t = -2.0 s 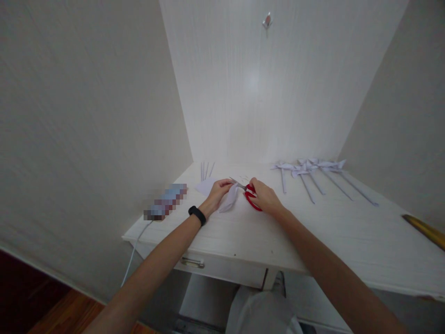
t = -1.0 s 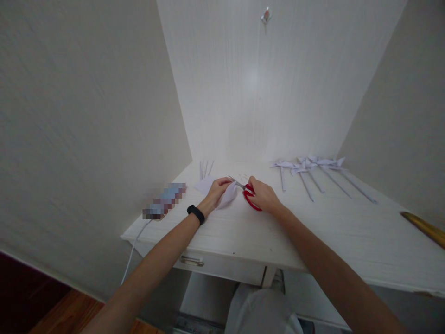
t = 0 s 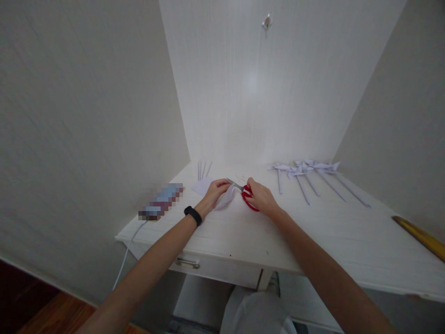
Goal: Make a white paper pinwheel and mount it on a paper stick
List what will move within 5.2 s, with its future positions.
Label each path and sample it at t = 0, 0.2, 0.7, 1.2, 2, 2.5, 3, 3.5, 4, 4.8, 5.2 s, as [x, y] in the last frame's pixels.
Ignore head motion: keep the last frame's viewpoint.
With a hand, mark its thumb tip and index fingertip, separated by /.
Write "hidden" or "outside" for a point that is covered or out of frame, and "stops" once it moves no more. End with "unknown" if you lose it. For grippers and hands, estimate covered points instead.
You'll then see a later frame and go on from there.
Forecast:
white paper square with diagonal slits: [225, 199] [226, 198] [226, 198] [227, 207] [233, 207] [230, 204] [229, 203] [228, 200] [228, 200] stops
left hand: [233, 186]/[233, 185] [233, 186]/[233, 186] [233, 186]/[234, 186] [239, 192]/[239, 193] [238, 191]/[238, 189] [235, 186]/[235, 186] [235, 186]/[234, 186] stops

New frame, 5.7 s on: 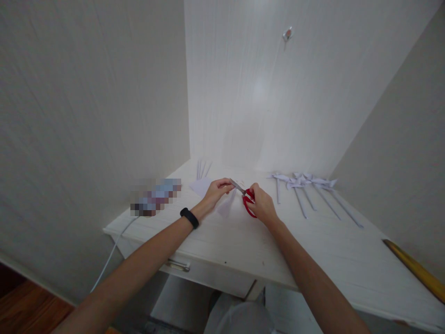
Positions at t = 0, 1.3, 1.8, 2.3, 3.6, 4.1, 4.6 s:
red-handled scissors: [245, 193] [248, 196] [248, 197] [248, 198] [251, 200] stops
white paper square with diagonal slits: [226, 205] [235, 216] [232, 216] [232, 216] [236, 211] [231, 202] [233, 201]
left hand: [235, 187]/[235, 186] [237, 202]/[239, 195] [236, 200]/[237, 196] [237, 201]/[239, 196] [235, 200]/[237, 192] [229, 188]/[229, 181] [230, 185]/[233, 184]

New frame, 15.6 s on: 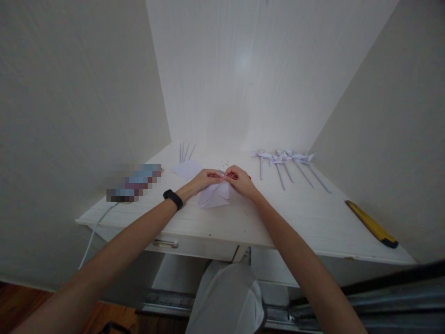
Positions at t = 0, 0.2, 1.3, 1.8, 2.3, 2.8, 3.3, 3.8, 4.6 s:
red-handled scissors: [235, 175] [235, 175] [235, 175] [235, 175] [232, 176] [233, 176] [233, 169] [238, 162] [233, 166]
white paper square with diagonal slits: [215, 193] [215, 193] [210, 192] [213, 191] [210, 186] [210, 186] [206, 182] [209, 182] [209, 186]
left hand: [223, 181]/[224, 180] [224, 181]/[224, 180] [222, 180]/[221, 181] [222, 179]/[222, 180] [220, 172]/[220, 172] [219, 170]/[219, 170] [215, 164]/[215, 165] [218, 166]/[217, 166] [219, 171]/[219, 171]
right hand: [224, 177]/[225, 177] [224, 177]/[225, 177] [225, 177]/[225, 179] [224, 177]/[225, 179] [232, 179]/[233, 176] [237, 178]/[236, 177] [235, 175]/[236, 167] [233, 166]/[239, 162] [229, 170]/[233, 166]

